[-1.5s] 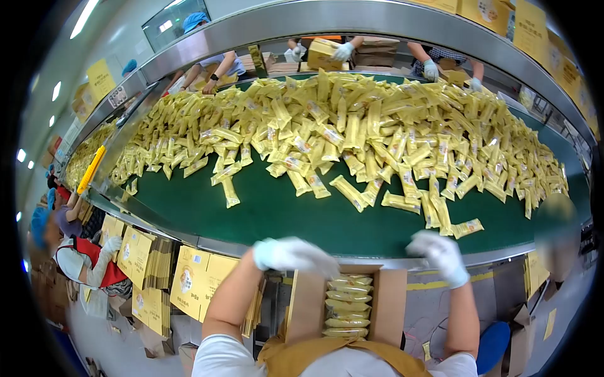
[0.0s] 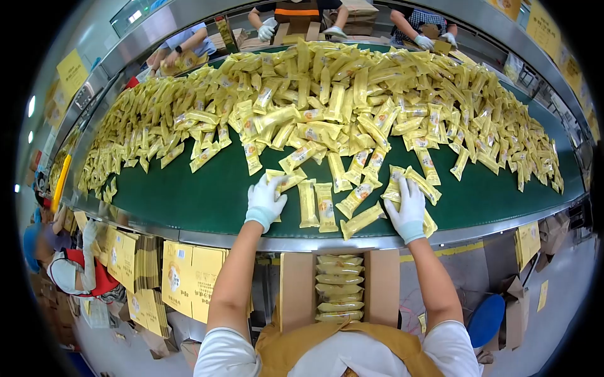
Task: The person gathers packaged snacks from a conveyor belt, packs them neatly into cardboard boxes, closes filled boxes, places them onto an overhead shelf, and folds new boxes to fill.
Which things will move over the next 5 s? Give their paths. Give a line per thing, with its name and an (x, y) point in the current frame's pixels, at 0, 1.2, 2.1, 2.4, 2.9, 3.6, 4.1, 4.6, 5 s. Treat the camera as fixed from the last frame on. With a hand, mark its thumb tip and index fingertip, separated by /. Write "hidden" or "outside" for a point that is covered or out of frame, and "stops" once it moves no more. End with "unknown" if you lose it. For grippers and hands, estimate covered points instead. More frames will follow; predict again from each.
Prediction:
bunch of yellow snack packets: (281, 184) (308, 196) (286, 200) (288, 207) (310, 225) (302, 212) (303, 208) (256, 198) (271, 251)
bunch of yellow snack packets: (412, 193) (416, 189) (376, 227) (380, 196) (370, 201) (366, 213) (362, 207) (351, 244) (311, 301)
left hand: (284, 197)/(285, 179) (317, 204)/(300, 181) (293, 223)/(275, 181) (286, 231)/(288, 190) (290, 239)/(314, 215) (303, 234)/(297, 202) (305, 232)/(294, 185) (265, 216)/(241, 173) (263, 300)/(270, 210)
right hand: (385, 200)/(401, 176) (416, 211)/(425, 192) (379, 247)/(384, 208) (372, 222)/(386, 185) (371, 226)/(378, 191) (362, 236)/(370, 200) (354, 233)/(366, 186) (329, 283)/(338, 215) (311, 316)/(294, 284)

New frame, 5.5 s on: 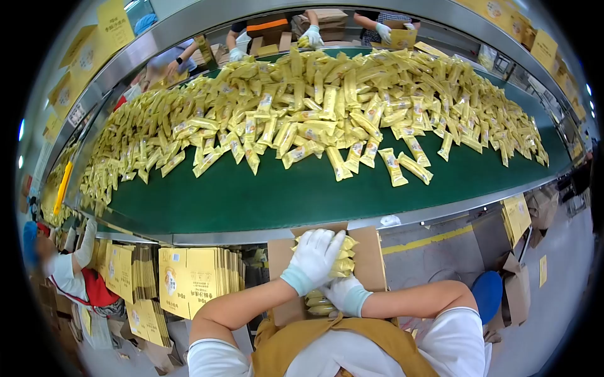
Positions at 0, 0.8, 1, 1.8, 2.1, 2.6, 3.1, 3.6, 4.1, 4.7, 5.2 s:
bunch of yellow snack packets: (332, 254) (326, 254) (323, 254) (309, 257) stops
bunch of yellow snack packets: hidden hidden hidden (294, 154) (293, 183) (279, 214) (269, 189) (293, 189) (259, 197) (259, 201) (262, 223)
bunch of yellow snack packets: hidden hidden hidden (360, 156) (360, 187) (358, 221) (361, 187) (334, 187) (361, 193) (362, 200) (292, 296)
left hand: (334, 263)/(341, 233) (325, 273)/(330, 239) (319, 279)/(328, 243) (301, 165)/(293, 134) (289, 198)/(293, 175) (272, 229)/(272, 213) (266, 204)/(259, 190) (291, 206)/(284, 186) (262, 208)/(252, 191) (256, 215)/(252, 189) (264, 247)/(249, 203)
right hand: (332, 304)/(321, 282) (337, 310)/(320, 288) (332, 293)/(314, 279) (338, 167)/(355, 142) (337, 199)/(345, 168) (365, 224)/(362, 211) (369, 196)/(367, 184) (345, 186)/(342, 182) (364, 197)/(364, 184) (359, 215)/(368, 187) (298, 306)/(291, 294)

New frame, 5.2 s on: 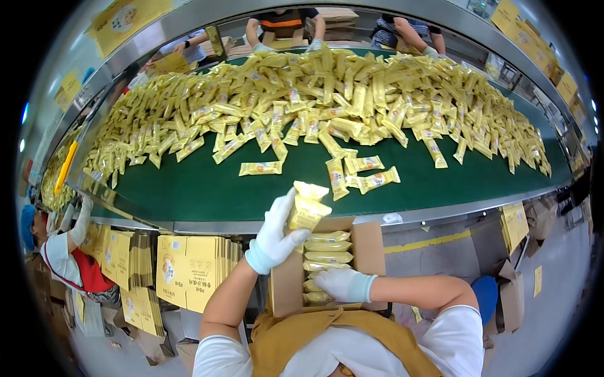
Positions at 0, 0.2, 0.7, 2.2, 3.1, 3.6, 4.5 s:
yellow cardboard box: (327, 267) (327, 267) (329, 266) outside outside outside hidden
yellow cardboard box: hidden hidden hidden (343, 252) (343, 252) (327, 272) (354, 288)
bunch of yellow snack packets: (307, 209) (337, 241) (327, 246) hidden hidden hidden hidden
bunch of yellow snack packets: (319, 287) (320, 290) (340, 287) hidden hidden hidden hidden
left hand: (308, 233)/(293, 188) (329, 260)/(326, 216) (343, 302)/(343, 260) outside (305, 273)/(289, 263) (292, 245)/(269, 239) (320, 329)/(344, 320)
right hand: (326, 297)/(319, 285) (328, 298)/(320, 289) (341, 229)/(354, 223) (495, 10)/outside (410, 231)/(404, 224) (368, 246)/(384, 237) (423, 246)/(425, 235)

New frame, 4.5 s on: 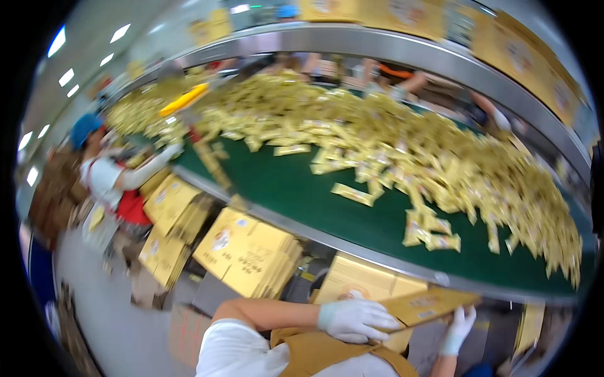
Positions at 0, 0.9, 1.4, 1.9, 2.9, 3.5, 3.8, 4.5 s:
yellow cardboard box: (406, 316) (372, 304) (402, 302) (407, 294) (378, 296) stops
bunch of yellow snack packets: hidden hidden hidden hidden hidden hidden (378, 185) (379, 215)
left hand: (364, 340)/(388, 338) (392, 282)/(408, 254) (384, 329)/(412, 288) (378, 279)/(389, 271) (350, 277)/(347, 261) (384, 169)/(374, 156) (393, 186)/(384, 170) (376, 232)/(381, 210)
right hand: (462, 306)/(465, 298) (414, 326)/(419, 288) (407, 302)/(425, 277) (435, 300)/(449, 288) (409, 305)/(423, 292) (454, 189)/(459, 188) (437, 194)/(447, 194) (440, 229)/(444, 215)

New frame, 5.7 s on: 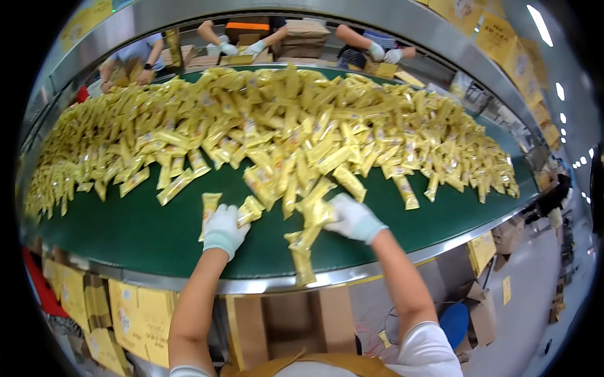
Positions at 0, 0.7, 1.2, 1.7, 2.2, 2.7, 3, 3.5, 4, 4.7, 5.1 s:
bunch of yellow snack packets: (245, 212) (255, 205) (234, 231) (234, 241) (217, 212) (224, 227) (219, 227) (282, 344) (296, 323) (289, 312) (289, 312)
bunch of yellow snack packets: (323, 213) (319, 219) (355, 222) (342, 204) (316, 211) (354, 224) (359, 229) hidden hidden (295, 344) (295, 344)
left hand: (247, 226)/(234, 217) (250, 221)/(243, 207) (248, 246)/(232, 211) (245, 260)/(223, 220) (226, 226)/(207, 202) (234, 243)/(213, 198) (232, 244)/(201, 200) (286, 336)/(286, 288) (300, 324)/(304, 301) (293, 329)/(307, 313) (292, 247)/(295, 239)
right hand: (327, 227)/(326, 207) (319, 227)/(318, 212) (351, 238)/(357, 209) (341, 226)/(345, 188) (323, 231)/(315, 201) (349, 242)/(360, 211) (352, 243)/(373, 204) (299, 344)/(285, 332) (299, 355)/(291, 342) (333, 288)/(327, 287) (339, 170)/(352, 151)

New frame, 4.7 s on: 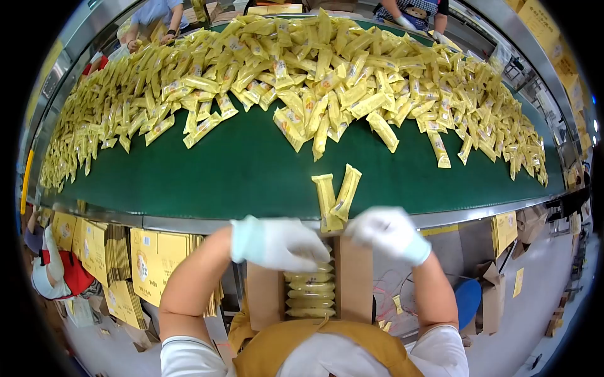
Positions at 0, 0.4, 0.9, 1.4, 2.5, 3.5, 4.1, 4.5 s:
bunch of yellow snack packets: hidden hidden (302, 119) (262, 165) (253, 175) (282, 171) (235, 156) (256, 148)
bunch of yellow snack packets: hidden hidden (369, 136) (359, 176) (367, 184) (356, 195) (373, 172) (369, 186)
left hand: (310, 273)/(327, 258) (318, 189)/(322, 181) (322, 145)/(327, 114) (269, 178)/(272, 160) (257, 191)/(244, 179) (290, 195)/(269, 154) (237, 127)/(232, 135) (273, 153)/(249, 134)
right hand: (358, 233)/(352, 232) (372, 116)/(387, 98) (337, 125)/(349, 113) (343, 183)/(344, 149) (374, 197)/(375, 176) (354, 215)/(369, 177) (368, 197)/(384, 172) (364, 212)/(380, 183)

